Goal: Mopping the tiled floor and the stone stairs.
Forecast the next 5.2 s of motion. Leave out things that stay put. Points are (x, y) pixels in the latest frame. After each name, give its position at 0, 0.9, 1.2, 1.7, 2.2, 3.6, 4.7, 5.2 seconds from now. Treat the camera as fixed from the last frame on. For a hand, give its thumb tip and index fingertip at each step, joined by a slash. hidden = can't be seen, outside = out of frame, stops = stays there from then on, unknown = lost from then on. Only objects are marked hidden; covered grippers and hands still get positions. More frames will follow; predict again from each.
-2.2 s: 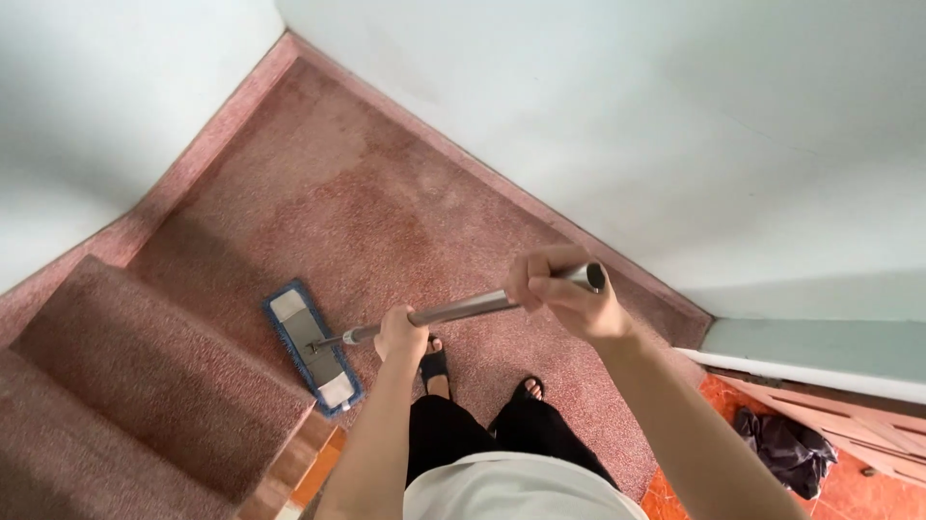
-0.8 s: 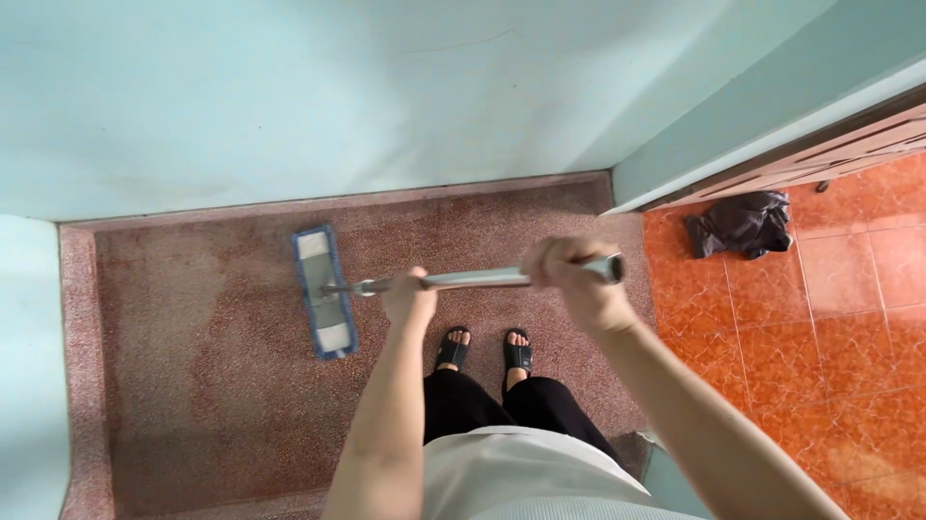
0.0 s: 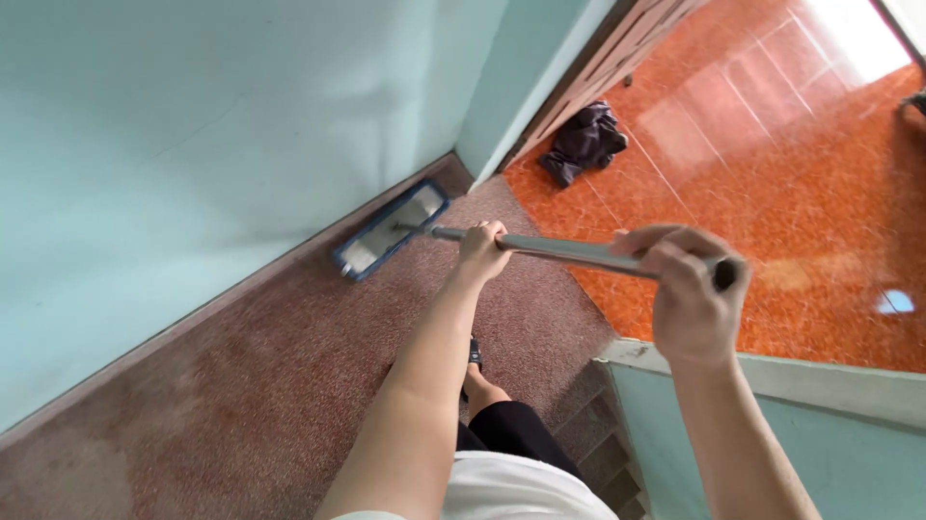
flat mop with metal handle and blue-edged pad: (518, 244) (297, 339) (282, 377) (427, 287) (262, 365) outside (634, 263) (539, 294)
left hand: (511, 239)/(504, 244) (308, 328)/(311, 341) (305, 354)/(274, 347) (432, 270)/(425, 295) (285, 347)/(287, 361) outside (602, 256)/(594, 271) (510, 288)/(506, 304)
right hand: (670, 245)/(655, 265) (372, 316)/(389, 336) (352, 374)/(359, 392) (553, 221)/(558, 254) (335, 304)/(341, 324) outside (792, 296)/(783, 296) (673, 314)/(665, 315)

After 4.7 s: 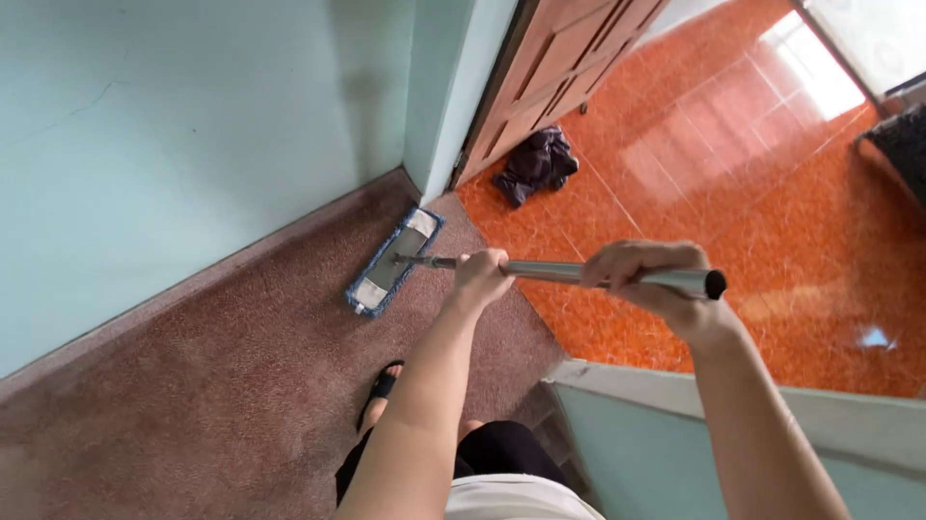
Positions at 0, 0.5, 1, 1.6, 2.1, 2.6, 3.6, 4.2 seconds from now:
flat mop with metal handle and blue-edged pad: (521, 269) (428, 298) (527, 283) (492, 305) (552, 293) (569, 250) (546, 300) (641, 397)
left hand: (514, 268)/(506, 282) (422, 297)/(416, 314) (519, 270)/(515, 285) (470, 303)/(461, 313) (539, 289)/(524, 296) (538, 238)/(532, 241) (524, 300)/(524, 299) (606, 393)/(592, 400)
right hand: (629, 293)/(622, 292) (524, 312)/(518, 313) (577, 335)/(576, 337) (588, 332)/(584, 329) (631, 358)/(631, 350) (613, 285)/(616, 276) (620, 366)/(614, 358) (745, 465)/(751, 460)

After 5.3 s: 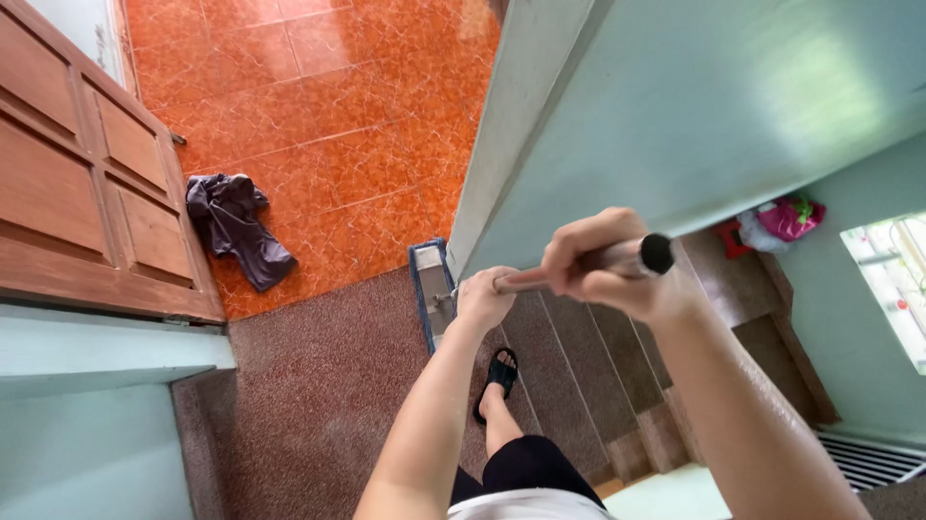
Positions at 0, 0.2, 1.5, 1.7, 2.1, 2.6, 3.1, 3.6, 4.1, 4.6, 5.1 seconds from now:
flat mop with metal handle and blue-edged pad: (515, 282) (513, 290) (512, 314) (444, 326) (388, 335) (468, 245) (500, 267) (525, 350) (460, 319) (414, 362) (367, 400)
left hand: (510, 292)/(515, 270) (504, 298)/(508, 295) (498, 311)/(502, 311) (437, 323)/(438, 327) (375, 337)/(376, 328) (454, 248)/(444, 231) (493, 275)/(485, 278) (521, 355)/(512, 355) (463, 312)/(457, 309) (436, 354)/(421, 354) (366, 392)/(360, 382)
right hand: (583, 297)/(569, 294) (586, 299)/(580, 297) (602, 324)/(600, 314) (540, 330)/(524, 324) (451, 336)/(446, 333) (530, 260)/(519, 258) (582, 245)/(562, 243) (611, 313)/(592, 311) (518, 343)/(494, 345) (496, 344)/(483, 340) (437, 413)/(423, 420)

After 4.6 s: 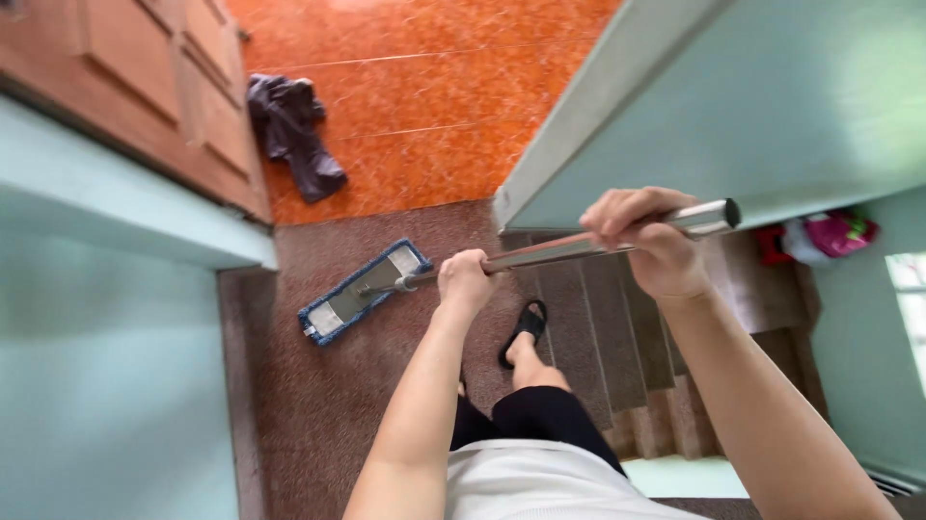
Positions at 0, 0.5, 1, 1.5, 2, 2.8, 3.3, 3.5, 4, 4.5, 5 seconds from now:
flat mop with metal handle and blue-edged pad: (501, 263) (440, 296) (592, 233) (543, 254) (564, 227) (557, 350) (544, 444) (567, 383) (576, 339) (596, 468) (602, 326)
left hand: (503, 273)/(487, 270) (423, 300)/(417, 289) (568, 252)/(558, 246) (528, 266)/(516, 266) (542, 242)/(529, 226) (521, 341)/(523, 351) (514, 443)/(481, 458) (545, 383)/(499, 385) (551, 325)/(558, 334) (580, 475)/(577, 480) (567, 319)/(572, 318)
right hand: (636, 229)/(614, 228) (538, 301)/(521, 307) (725, 138)/(708, 120) (566, 234)/(560, 233) (615, 183)/(607, 182) (629, 323)/(613, 331) (590, 430)/(601, 449) (617, 344)/(616, 362) (623, 258)/(614, 268) (629, 479)/(637, 473) (656, 292)/(670, 294)

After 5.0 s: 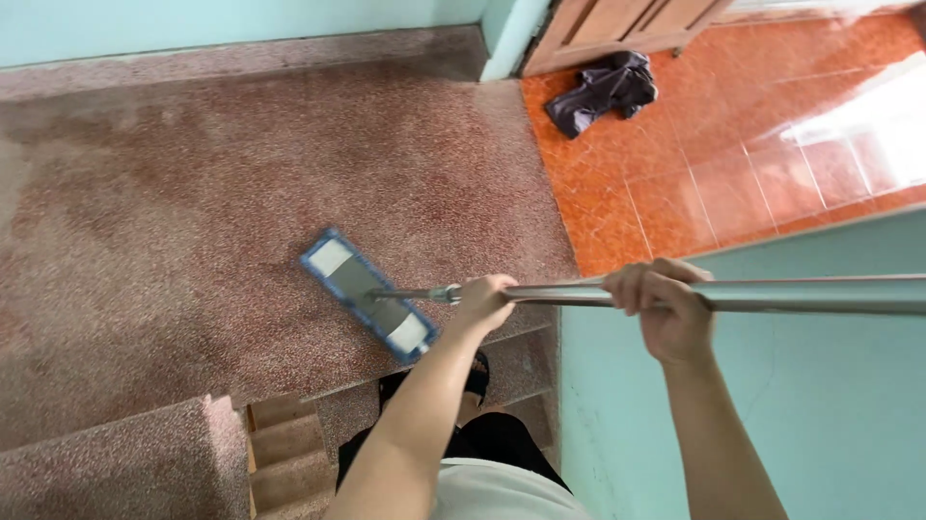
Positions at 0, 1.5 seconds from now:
flat mop with metal handle and blue-edged pad: (541, 295) (614, 313)
left hand: (517, 290)/(517, 300) (565, 307)/(561, 311)
right hand: (650, 279)/(648, 304) (746, 327)/(738, 346)

